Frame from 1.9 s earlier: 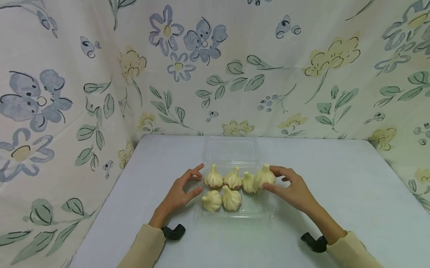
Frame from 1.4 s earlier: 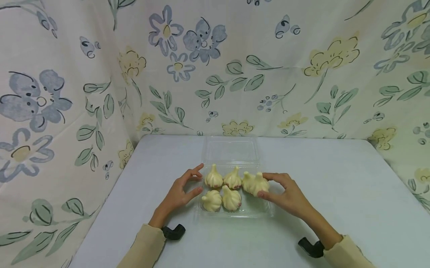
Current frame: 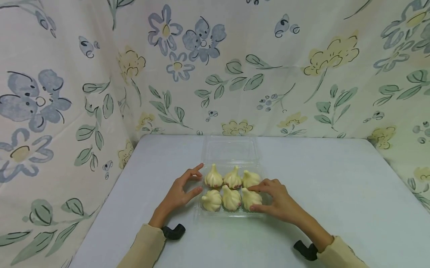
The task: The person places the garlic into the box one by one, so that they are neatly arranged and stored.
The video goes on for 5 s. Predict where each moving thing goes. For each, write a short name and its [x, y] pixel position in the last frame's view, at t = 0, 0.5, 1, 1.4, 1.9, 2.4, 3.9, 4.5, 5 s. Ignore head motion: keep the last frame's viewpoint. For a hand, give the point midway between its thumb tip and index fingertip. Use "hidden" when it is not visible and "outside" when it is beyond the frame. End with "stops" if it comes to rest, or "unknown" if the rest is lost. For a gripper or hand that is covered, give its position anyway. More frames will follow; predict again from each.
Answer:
right hand: [248, 201] [247, 201] [249, 201] [252, 194] [264, 171] [267, 156] [256, 148] [258, 142] [261, 143]

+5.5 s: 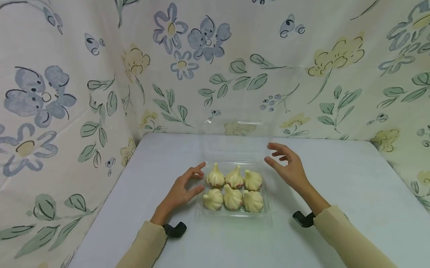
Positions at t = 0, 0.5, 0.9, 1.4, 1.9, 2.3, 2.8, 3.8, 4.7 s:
white garlic bulb: [253, 201] [253, 201] [253, 201] [253, 201] [253, 201] [253, 201] [253, 201] [253, 201] [256, 186]
clear plastic clamshell box: [234, 185] [234, 186] [235, 187] [234, 188] [234, 188] [235, 188] [234, 188] [236, 186] [239, 175]
left hand: [202, 183] [202, 183] [203, 180] [203, 179] [203, 181] [196, 176] [197, 180] [203, 194] [205, 176]
right hand: [267, 152] [269, 163] [270, 173] [270, 177] [271, 178] [272, 178] [271, 180] [273, 192] [273, 189]

